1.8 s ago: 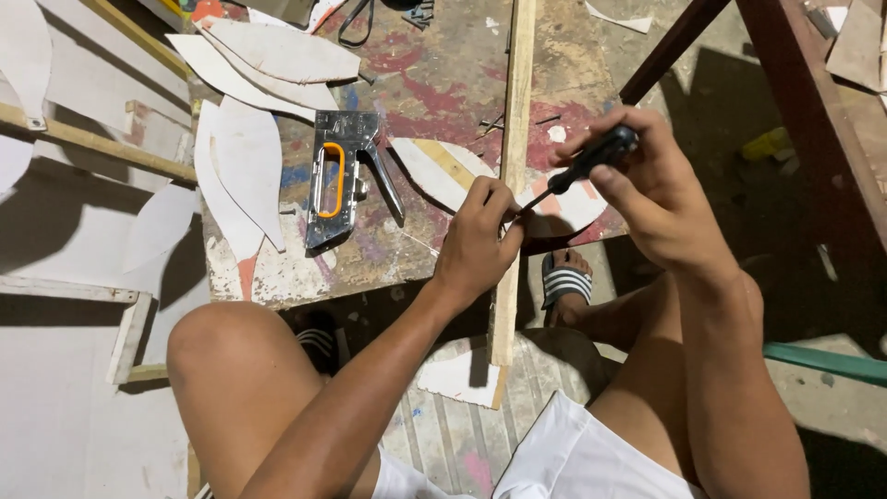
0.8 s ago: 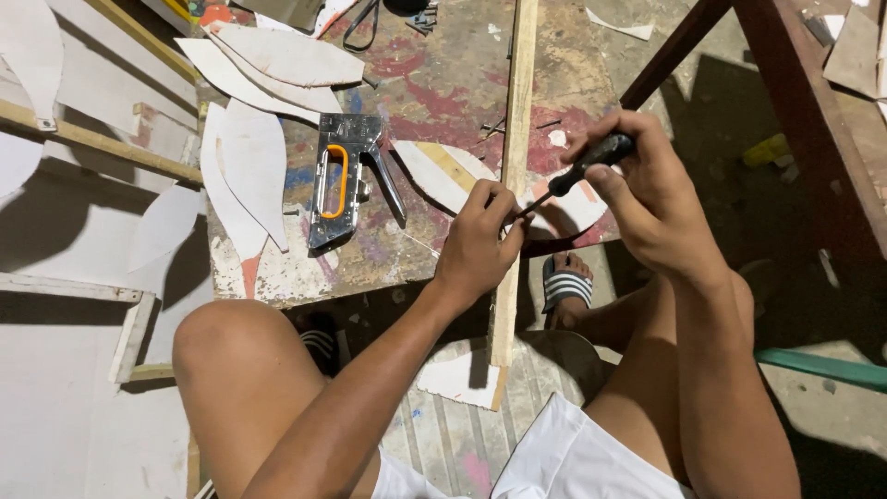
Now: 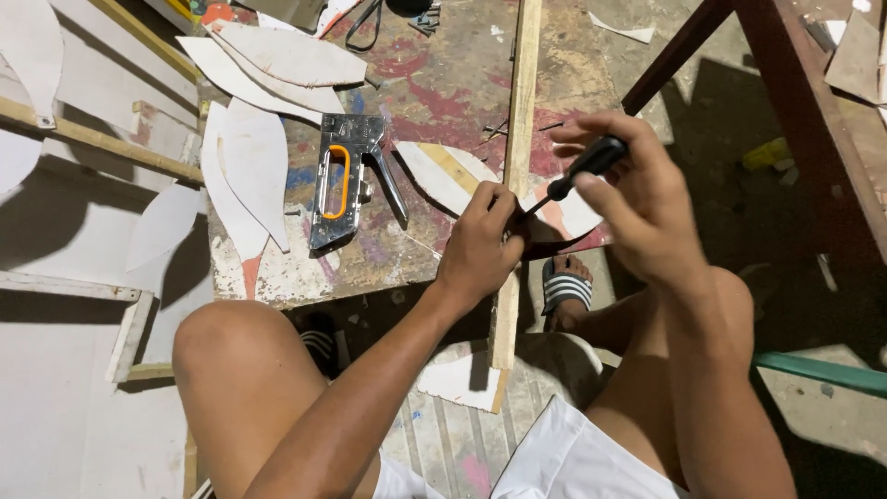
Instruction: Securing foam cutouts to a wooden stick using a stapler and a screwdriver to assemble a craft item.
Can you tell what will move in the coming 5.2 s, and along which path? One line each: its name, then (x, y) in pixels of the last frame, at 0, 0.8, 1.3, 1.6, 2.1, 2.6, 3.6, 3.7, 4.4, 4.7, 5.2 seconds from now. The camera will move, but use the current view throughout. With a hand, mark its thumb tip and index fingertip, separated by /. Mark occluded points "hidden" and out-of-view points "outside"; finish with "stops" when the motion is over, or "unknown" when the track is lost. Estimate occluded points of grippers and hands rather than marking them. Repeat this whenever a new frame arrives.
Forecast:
left hand: (506, 233)/(510, 219) (504, 232)/(513, 219) (517, 227)/(514, 220) (521, 226)/(515, 218) (521, 217)/(527, 213) (524, 216)/(530, 211) (522, 220)/(532, 206) (523, 220)/(532, 207) (517, 223)/(525, 223) (522, 222)/(530, 213) (517, 223)/(532, 201)
right hand: (578, 178)/(578, 125) (568, 144)/(617, 150) (595, 175)/(593, 135) (571, 160)/(610, 150) (569, 159)/(586, 125) (580, 166)/(599, 129) (587, 162)/(599, 129) (586, 156)/(605, 126) (590, 164)/(576, 116) (582, 151)/(587, 127) (577, 132)/(614, 136)

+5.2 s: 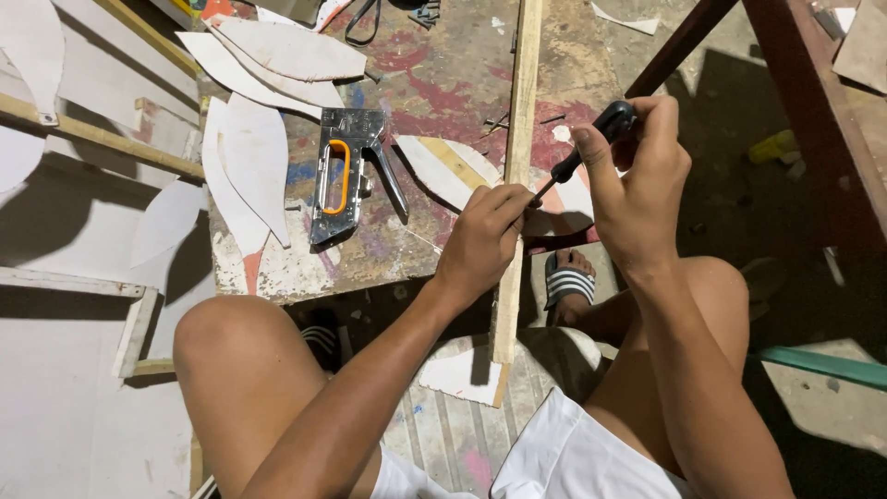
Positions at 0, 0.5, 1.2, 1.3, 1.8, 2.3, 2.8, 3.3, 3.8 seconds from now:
black-handled screwdriver: (575, 158) (582, 161) (580, 159) (579, 158) (578, 157) (573, 154) (568, 162) (585, 180) (574, 172)
left hand: (518, 216)/(533, 194) (532, 210)/(539, 200) (530, 209)/(533, 187) (532, 209)/(533, 184) (526, 212)/(528, 182) (529, 213)/(532, 194) (513, 232)/(524, 206) (516, 217)/(528, 212) (499, 224)/(533, 202)
right hand: (578, 123)/(615, 127) (599, 124)/(631, 118) (587, 129)/(623, 110) (588, 130)/(623, 108) (577, 136)/(613, 114) (589, 141)/(606, 84) (560, 138)/(601, 123) (606, 179)/(581, 111) (573, 141)/(600, 137)

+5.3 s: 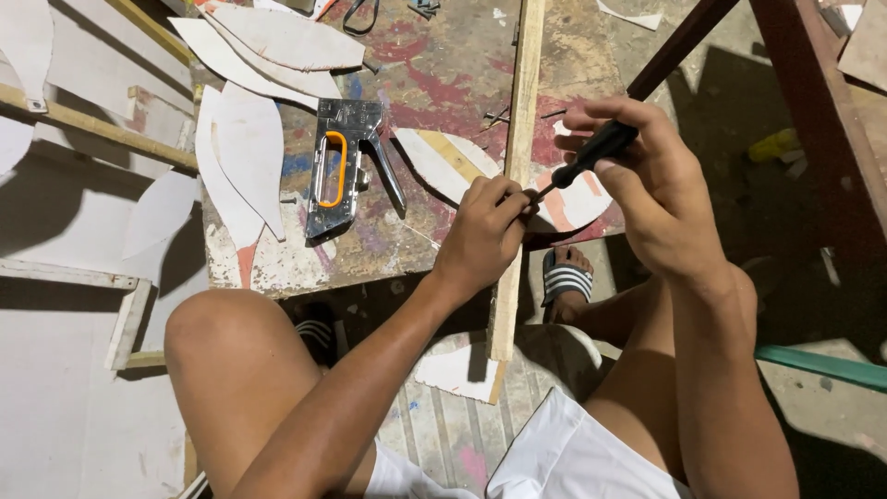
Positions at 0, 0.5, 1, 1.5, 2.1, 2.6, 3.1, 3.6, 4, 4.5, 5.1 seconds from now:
black-handled screwdriver: (581, 162) (579, 164) (579, 163) (582, 160) (576, 160) (579, 164) (573, 156) (571, 167) (573, 164) (591, 134) (600, 153)
left hand: (511, 215)/(527, 205) (508, 215)/(527, 206) (518, 215)/(524, 210) (526, 211)/(532, 197) (521, 217)/(529, 200) (522, 218)/(537, 192) (489, 222)/(526, 178) (495, 219)/(522, 202) (495, 220)/(524, 201) (569, 169)/(601, 121) (625, 188)/(620, 176)
right hand: (601, 161)/(587, 111) (596, 162)/(586, 117) (600, 166)/(585, 111) (611, 158)/(599, 95) (616, 176)/(594, 114) (578, 151)/(613, 130) (551, 126)/(624, 149) (588, 165)/(583, 121) (552, 135)/(631, 146) (584, 112)/(625, 81) (636, 153)/(606, 120)

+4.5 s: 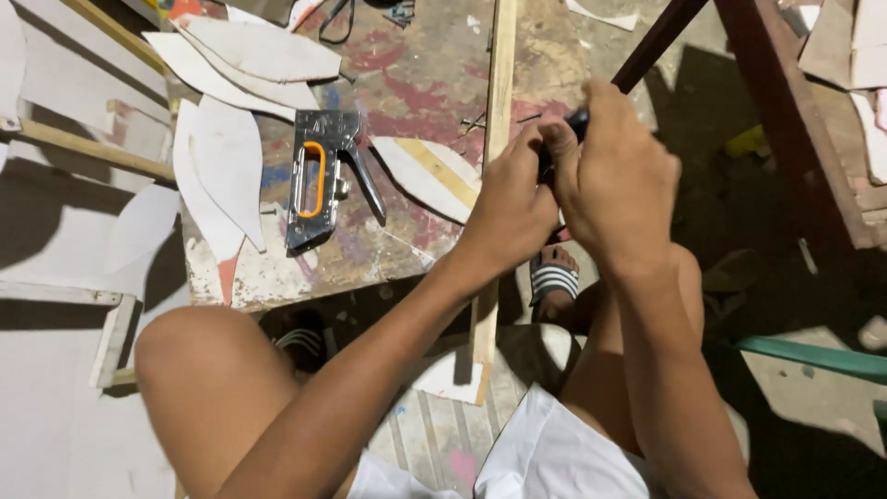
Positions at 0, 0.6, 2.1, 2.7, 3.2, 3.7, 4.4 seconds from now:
black-handled screwdriver: (557, 143) (565, 161) (559, 163) (561, 175) (570, 184) (548, 191) (549, 192)
left hand: (539, 177)/(567, 130) (594, 193)/(587, 182) (600, 192)/(577, 141) (579, 193)/(571, 199) (601, 194)/(622, 189) (523, 168)/(552, 188) (490, 256)/(451, 283)
right hand: (545, 124)/(587, 91) (597, 161)/(566, 131) (558, 132)/(626, 163) (586, 153)/(598, 140) (576, 154)/(619, 199) (616, 184)/(572, 163) (545, 181)/(606, 196)

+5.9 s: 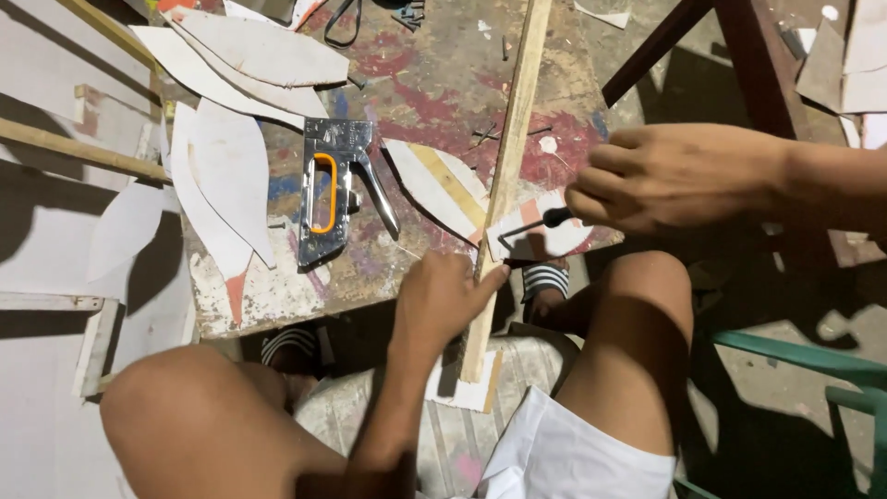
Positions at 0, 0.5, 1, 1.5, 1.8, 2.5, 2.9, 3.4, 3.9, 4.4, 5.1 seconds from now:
black-handled screwdriver: (563, 215) (562, 213) (554, 212) (570, 205) (559, 210) (649, 170) (853, 277) (678, 392) (671, 390) (658, 389) (677, 389)
wooden stick with two leaf cutouts: (506, 180) (509, 179) (509, 178) (509, 176) (509, 178) (521, 160) (531, 204) (508, 172) (483, 99) (488, 106) (548, 223)
left hand: (504, 273)/(465, 302) (507, 271)/(459, 299) (502, 273)/(461, 296) (509, 271)/(456, 296) (502, 275)/(461, 295) (523, 310)/(510, 306) (588, 411)/(567, 386) (526, 398)/(476, 360) (463, 284)/(437, 262) (488, 290)/(466, 284) (559, 409)/(552, 414)
right hand: (586, 207)/(592, 194) (558, 198)/(594, 235) (566, 211)/(598, 202) (600, 218)/(585, 183) (585, 216)/(589, 201) (711, 180)/(714, 208) outside/(840, 346) (714, 404)/(696, 428) (702, 413)/(679, 431) (676, 410)/(670, 410) (696, 413)/(687, 409)

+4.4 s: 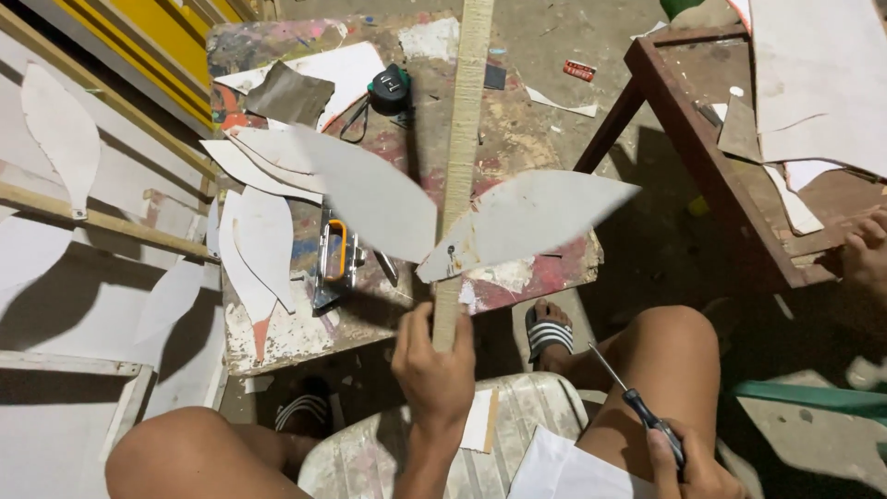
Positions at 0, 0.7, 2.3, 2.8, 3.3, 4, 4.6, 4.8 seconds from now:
black-handled screwdriver: (640, 409) (659, 409) (541, 265) (598, 252) (672, 235) (613, 271) (546, 275) (531, 262)
wooden stick with two leaf cutouts: (459, 173) (519, 261) (407, 313) (448, 238) (497, 238) stops
left hand: (466, 312)/(449, 309) (537, 418)/(533, 424) outside (464, 396)/(476, 388) (507, 348)/(515, 347) (497, 333)/(489, 314) (495, 337)/(486, 318) (496, 326)/(475, 305)
right hand: (658, 426)/(656, 430) (678, 428)/(674, 429) (537, 272)/(555, 250) (528, 277)/(525, 272) (689, 255)/(686, 240) (666, 267)/(648, 260) (569, 264)/(566, 256) (537, 254)/(541, 222)

